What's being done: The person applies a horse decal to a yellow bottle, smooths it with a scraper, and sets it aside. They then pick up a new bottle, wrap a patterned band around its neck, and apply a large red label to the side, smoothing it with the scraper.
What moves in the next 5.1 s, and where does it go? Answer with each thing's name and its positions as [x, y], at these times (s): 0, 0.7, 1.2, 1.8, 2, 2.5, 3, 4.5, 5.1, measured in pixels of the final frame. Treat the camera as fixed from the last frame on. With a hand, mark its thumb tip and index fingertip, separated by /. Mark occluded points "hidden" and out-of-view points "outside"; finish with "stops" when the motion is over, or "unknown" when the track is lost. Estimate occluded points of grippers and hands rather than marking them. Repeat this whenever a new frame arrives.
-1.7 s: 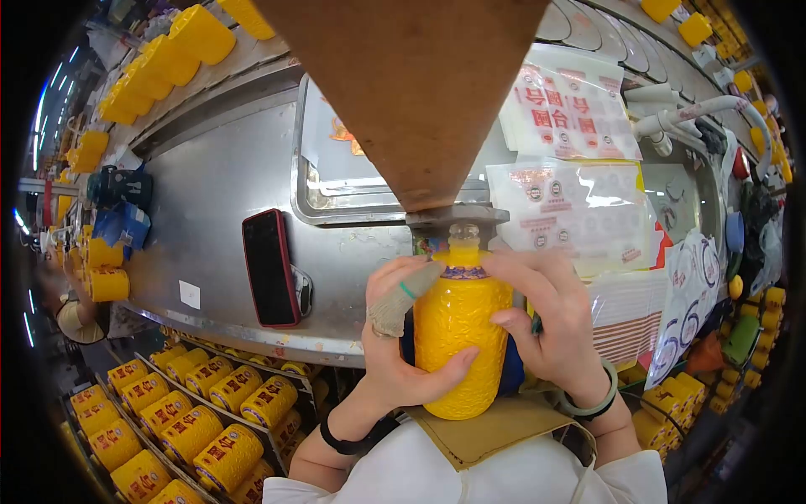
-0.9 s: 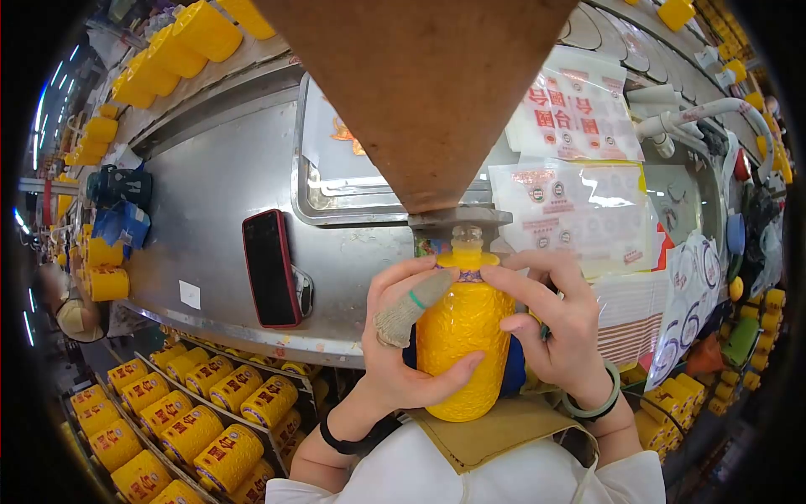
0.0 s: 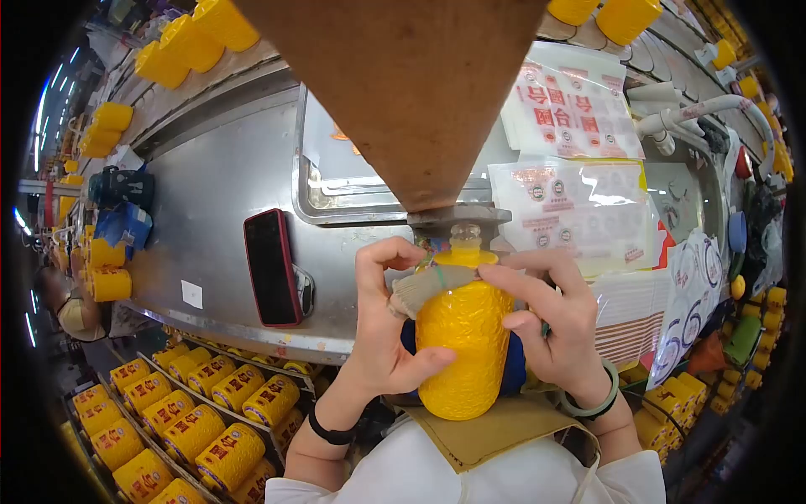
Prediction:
purple patterned band: [477, 273] [490, 272] [475, 275] [496, 275] [479, 275] [472, 271] [466, 273] stops
small dark green scraper: [545, 329] [549, 333] [551, 336] [548, 333] [521, 388] [532, 363] [545, 328] [562, 283] [566, 290]
left hand: [457, 354]/[448, 268] [350, 313]/[428, 238] [347, 312]/[429, 250] [457, 327]/[474, 265] [443, 308]/[462, 250] [404, 321]/[425, 255] [408, 335]/[427, 270] [502, 332]/[501, 275] [478, 338]/[435, 268]
right hand: [494, 314]/[491, 271] [473, 388]/[497, 314] [489, 337]/[504, 268] [491, 375]/[527, 286] [478, 399]/[509, 316] [491, 367]/[507, 305] [484, 326]/[495, 271] [556, 290]/[532, 251] [508, 315]/[503, 269]

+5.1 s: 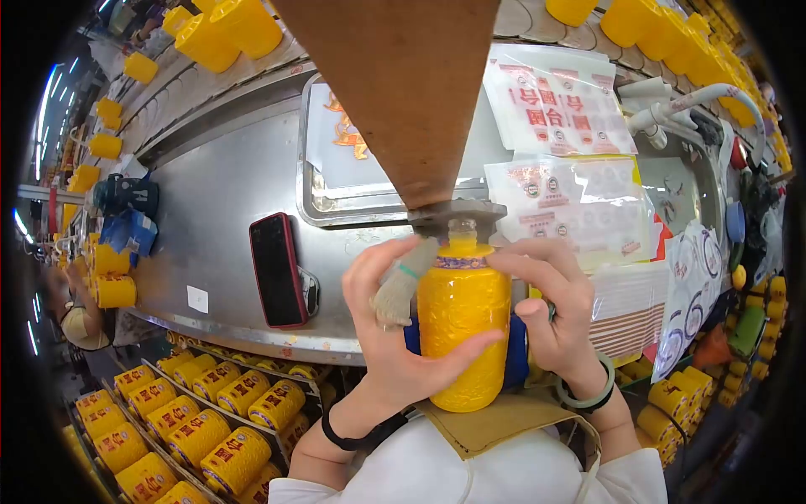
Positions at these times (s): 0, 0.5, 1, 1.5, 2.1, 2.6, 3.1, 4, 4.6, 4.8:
purple patterned band: [462, 263] [475, 263] [469, 263] [465, 262] [476, 261] [483, 260] [486, 261] [487, 254] stops
small dark green scraper: [560, 275] [563, 281] [557, 319] [551, 351] [505, 386] [504, 389] [504, 408] [504, 399] [502, 383] [501, 392]
left hand: [479, 327]/[434, 259] [477, 328]/[447, 251] [469, 335]/[441, 264] [415, 265]/[429, 239] [453, 257]/[450, 240] [380, 236]/[422, 229] [383, 245]/[423, 235] [404, 245]/[433, 238] [383, 251]/[423, 238] [403, 250]/[432, 235]
right hand: [505, 300]/[500, 258] [555, 288]/[534, 247] [501, 307]/[497, 262] [495, 380]/[524, 289] [469, 383]/[504, 304] [486, 379]/[503, 311] [494, 382]/[506, 324] [505, 372]/[496, 324] [485, 375]/[507, 303] [502, 367]/[518, 306]

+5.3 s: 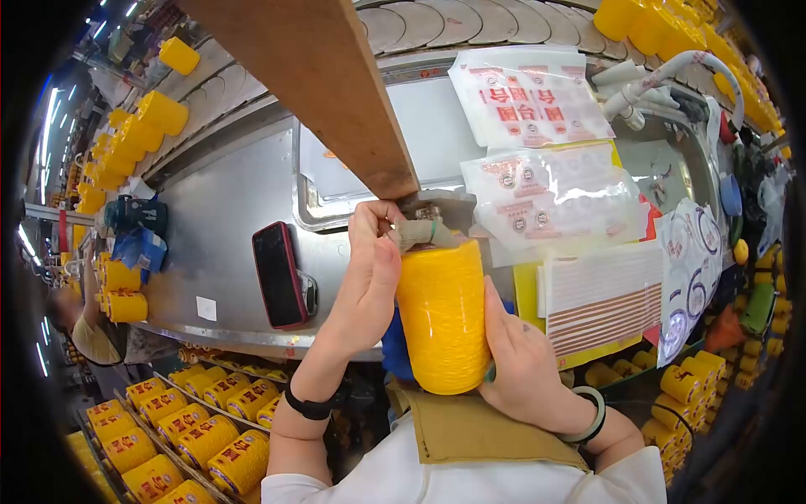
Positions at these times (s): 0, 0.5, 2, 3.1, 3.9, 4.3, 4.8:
purple patterned band: [458, 236] [446, 239] [437, 237] [429, 229] [428, 223] [432, 226] [434, 235]
small dark green scraper: [490, 373] [492, 359] [606, 314] [661, 189] [634, 302] [616, 253] [622, 283]
left hand: [376, 234]/[403, 227] [330, 237]/[393, 237] [472, 399]/[393, 299] [446, 347]/[405, 301] [461, 352]/[400, 298] [462, 359]/[400, 303] [463, 362]/[404, 316]
right hand: [481, 366]/[484, 297] [474, 361]/[484, 285] [585, 311]/[597, 301] [652, 154]/[645, 153] [616, 274]/[603, 268] [593, 267]/[601, 242] [596, 279]/[597, 273]

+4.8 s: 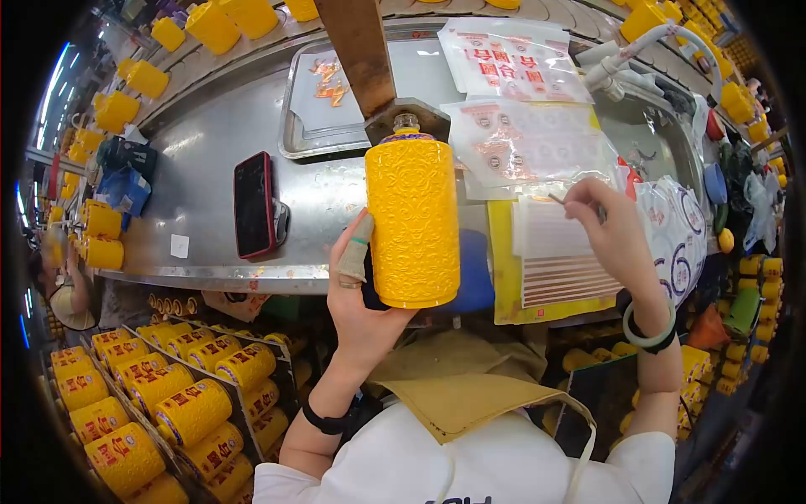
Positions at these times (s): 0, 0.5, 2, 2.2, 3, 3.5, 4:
thin brown decal strip: [558, 200] [446, 305] [426, 301] [430, 301] [425, 303] [434, 302] [437, 301]
small dark green scraper: [601, 213] [511, 312] [499, 302] stops
left hand: [431, 285]/[371, 215] [430, 288]/[379, 219] [407, 299]/[367, 232] [414, 302]/[366, 234] [395, 306]/[355, 240] [421, 312]/[412, 295] [418, 313]/[418, 306]
right hand: [572, 207]/[574, 203] [458, 309]/[466, 300] [452, 298]/[463, 300] stops

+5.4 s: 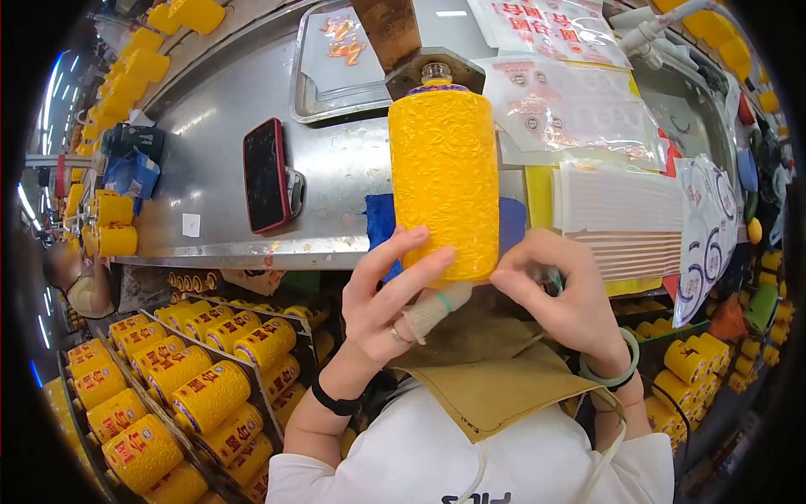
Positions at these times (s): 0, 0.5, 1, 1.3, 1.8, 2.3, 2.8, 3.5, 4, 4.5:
left hand: [450, 291]/[461, 287] [449, 282]/[461, 280] [445, 284]/[460, 287] [437, 279]/[436, 277] [432, 278]/[422, 259] [444, 278]/[455, 276] [438, 283]/[458, 281] [445, 282]/[455, 271] [449, 279]/[461, 277] [449, 281]/[455, 273]

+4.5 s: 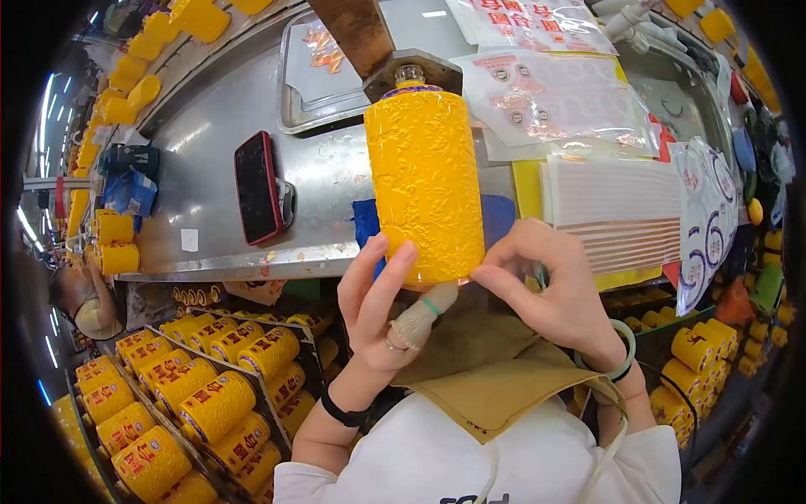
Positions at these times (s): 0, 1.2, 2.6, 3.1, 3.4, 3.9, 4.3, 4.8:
small dark green scraper: [539, 275] [536, 262] [594, 264] [589, 255] [625, 203] hidden hidden hidden
left hand: [435, 283]/[438, 275] [435, 280]/[443, 275] [466, 273]/[452, 284] [475, 280]/[470, 268] [467, 268]/[392, 183] [454, 262]/[404, 174] [451, 259]/[377, 170] [454, 264]/[405, 183]
right hand: [482, 277]/[492, 271] [485, 254]/[487, 250] [571, 224]/[546, 206] [553, 235]/[543, 205] [596, 185]/[591, 168] [651, 95]/[643, 86] [648, 80]/[640, 78] [597, 38]/[584, 28]

